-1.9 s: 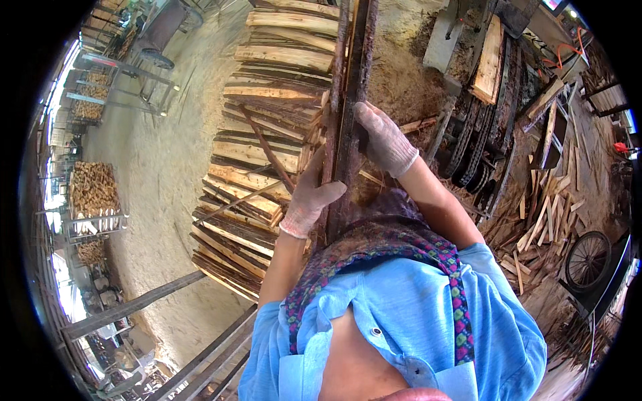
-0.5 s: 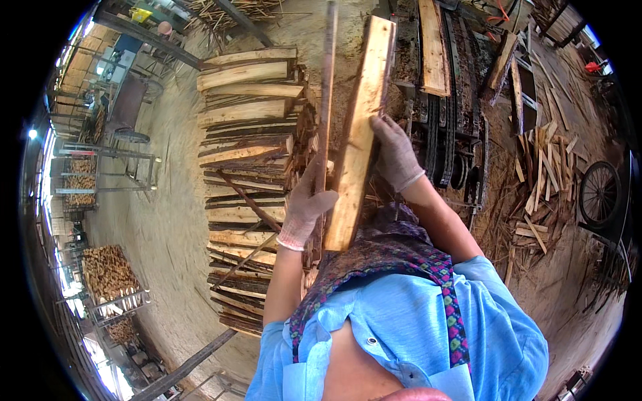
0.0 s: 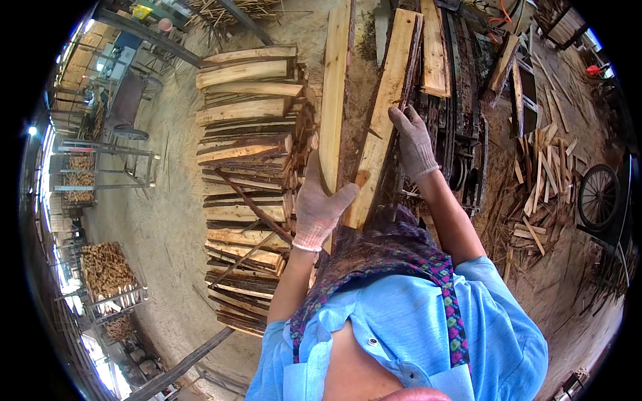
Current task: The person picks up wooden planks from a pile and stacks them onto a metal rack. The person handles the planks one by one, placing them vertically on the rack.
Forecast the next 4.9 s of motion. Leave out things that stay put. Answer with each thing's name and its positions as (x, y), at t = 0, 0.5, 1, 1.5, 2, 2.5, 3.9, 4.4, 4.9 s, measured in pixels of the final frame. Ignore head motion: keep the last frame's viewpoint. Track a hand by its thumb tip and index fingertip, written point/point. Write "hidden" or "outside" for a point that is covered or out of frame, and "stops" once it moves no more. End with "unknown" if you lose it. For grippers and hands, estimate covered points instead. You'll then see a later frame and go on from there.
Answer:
bundle of bark-edged planks: (381, 120) (368, 127) (426, 111) (453, 57) (436, 58) (441, 62) stops
bundle of bark-edged planks: hidden hidden hidden hidden hidden (254, 282) (254, 282) (257, 286) (274, 296)
left hand: (358, 183)/(335, 148) (351, 179)/(337, 147) (414, 154)/(393, 117) (332, 208)/(327, 197) (309, 256)/(309, 256) (298, 263)/(298, 261) (289, 314)/(277, 314) (279, 311)/(277, 308) (270, 302)/(281, 292)
right hand: (392, 109)/(387, 105) (386, 110)/(370, 106) (420, 118)/(423, 112) (454, 38)/(451, 45) (427, 43)/(437, 43) (473, 80)/(480, 67) (296, 296)/(285, 270) (284, 301)/(290, 282) (281, 298)/(294, 291)

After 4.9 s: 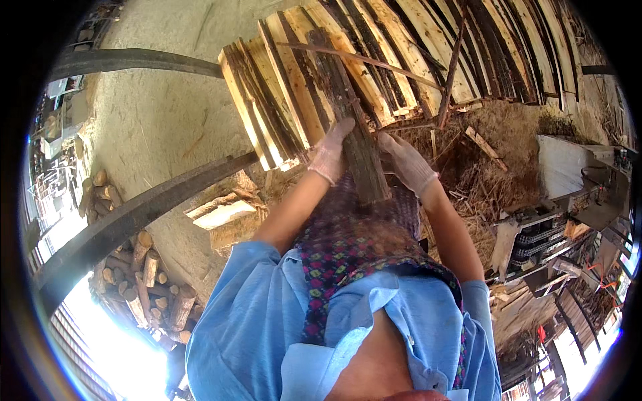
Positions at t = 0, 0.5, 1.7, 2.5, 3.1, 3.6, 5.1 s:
bundle of bark-edged planks: (347, 115) (392, 90) (581, 175) (583, 267) (587, 224) (576, 227) (576, 227)
bundle of bark-edged planks: (293, 82) (293, 82) (293, 82) (293, 82) (293, 82) (293, 82) (305, 90)
left hand: (354, 120)/(360, 123) (407, 132)/(385, 90) (565, 203)/(567, 150) (491, 147)/(486, 122) (418, 142)/(397, 129) (439, 153)/(426, 137) (321, 135)/(296, 110)
right hand: (381, 137)/(373, 139) (403, 105)/(382, 98) (569, 175)/(564, 161) (578, 251)/(572, 250) (582, 210)/(578, 211) (573, 207)/(580, 211) (371, 120)/(386, 101)

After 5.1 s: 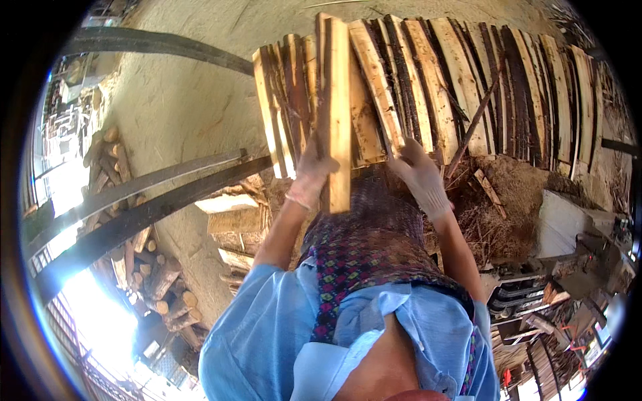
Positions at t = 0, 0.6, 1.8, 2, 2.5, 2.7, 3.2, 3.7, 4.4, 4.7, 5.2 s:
bundle of bark-edged planks: (334, 110) (466, 133) (559, 326) (550, 332) (567, 294) (569, 292) (571, 289) (560, 295) stops
bundle of bark-edged planks: (377, 85) (377, 85) (377, 85) (377, 85) (377, 85) (377, 85) (377, 85) (377, 85) (377, 85) (378, 93) (376, 100)
left hand: (340, 163)/(321, 130) (410, 179)/(409, 135) (519, 319)/(549, 279) (511, 263)/(528, 235) (447, 201)/(446, 179) (432, 197)/(426, 172) (445, 209)/(439, 185) (459, 208)/(454, 193) (403, 144)/(390, 140) (386, 147)/(382, 150) (365, 113)/(368, 120)
right hand: (390, 160)/(408, 141) (455, 144)/(431, 128) (552, 294)/(548, 284) (551, 314)/(543, 305) (572, 277)/(563, 278) (570, 281)/(561, 277) (578, 270)/(573, 282) (564, 273)/(567, 277) (473, 206)/(490, 197) (396, 170)/(399, 160) (392, 161)/(372, 169)

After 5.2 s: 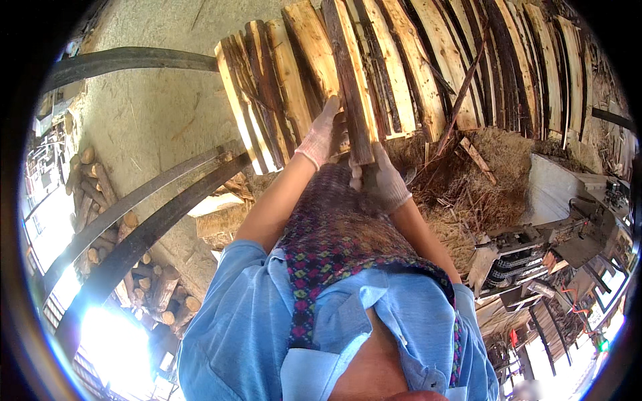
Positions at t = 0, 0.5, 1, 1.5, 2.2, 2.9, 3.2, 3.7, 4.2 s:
bundle of bark-edged planks: (351, 80) (376, 106) (468, 128) (537, 182) (546, 269) (560, 246) (560, 241) (569, 263) (569, 263)
left hand: (341, 97)/(345, 103) (398, 139)/(388, 123) (465, 193)/(467, 157) (529, 222)/(536, 208) (513, 277)/(540, 257) (422, 161)/(422, 152) (417, 160)/(405, 142) (470, 167)/(464, 163) (444, 155)/(441, 149)
right hand: (376, 144)/(355, 155) (408, 155)/(398, 146) (488, 164)/(469, 145) (545, 210)/(540, 196) (545, 267)/(543, 260) (567, 238)/(566, 240) (564, 232)/(559, 233) (526, 273)/(527, 279) (446, 252)/(453, 252)

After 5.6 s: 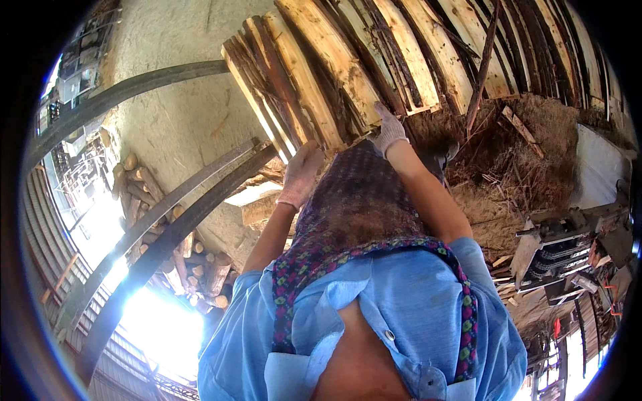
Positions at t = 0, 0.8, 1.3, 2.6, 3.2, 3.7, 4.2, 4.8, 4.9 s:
bundle of wide yellowish planks: (336, 58) (329, 62) (344, 101) (579, 236) (568, 274) (582, 272) (604, 226) (611, 239) (611, 238)
left hand: (320, 154)/(315, 146) (352, 79)/(322, 85) (322, 129)/(356, 132) (556, 257)/(570, 230) (560, 295)/(578, 267) (478, 138)/(475, 122) (411, 150)/(401, 145) (458, 135)/(445, 130) (463, 132)/(450, 128)
right hand: (365, 123)/(377, 111) (364, 124)/(368, 116) (362, 72)/(337, 91) (573, 242)/(572, 226) (575, 279)/(574, 262) (591, 272)/(583, 267) (609, 225)/(612, 226) (615, 231)/(609, 236) (614, 231)/(609, 236)

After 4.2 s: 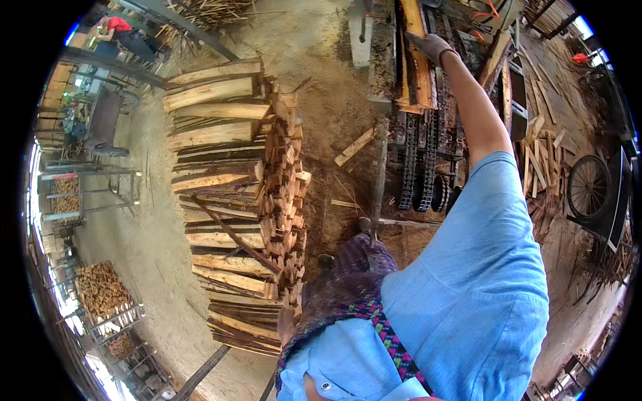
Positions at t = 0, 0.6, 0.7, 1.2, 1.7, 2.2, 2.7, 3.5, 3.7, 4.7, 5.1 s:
bundle of wide yellowish planks: (418, 52) (416, 48) (416, 47) (413, 51) (417, 52) (444, 55) (498, 62) (472, 137) (472, 137) hidden hidden
bundle of narrow bark-edged planks: (231, 279) (231, 279) (231, 279) (231, 279) (231, 279) (231, 279) (231, 279) (231, 279) (231, 279) (229, 290) (244, 301)
left hand: (286, 307)/(290, 305) (282, 277)/(287, 276) (281, 273)/(287, 273) (280, 269)/(286, 267) (281, 274)/(285, 271) (278, 276)/(282, 273) (279, 292)/(284, 287) (292, 323)/(295, 320) (292, 334)/(294, 329) (254, 299)/(257, 301) (255, 306)/(266, 295)
right hand: (414, 42)/(418, 34) (402, 43)/(420, 46) (404, 43)/(421, 45) (402, 44)/(419, 47) (400, 58)/(425, 47) (434, 50)/(443, 58) (492, 92)/(506, 88) (310, 274)/(302, 263) (274, 263)/(286, 261) (261, 297)/(270, 302) (277, 309)/(292, 310)

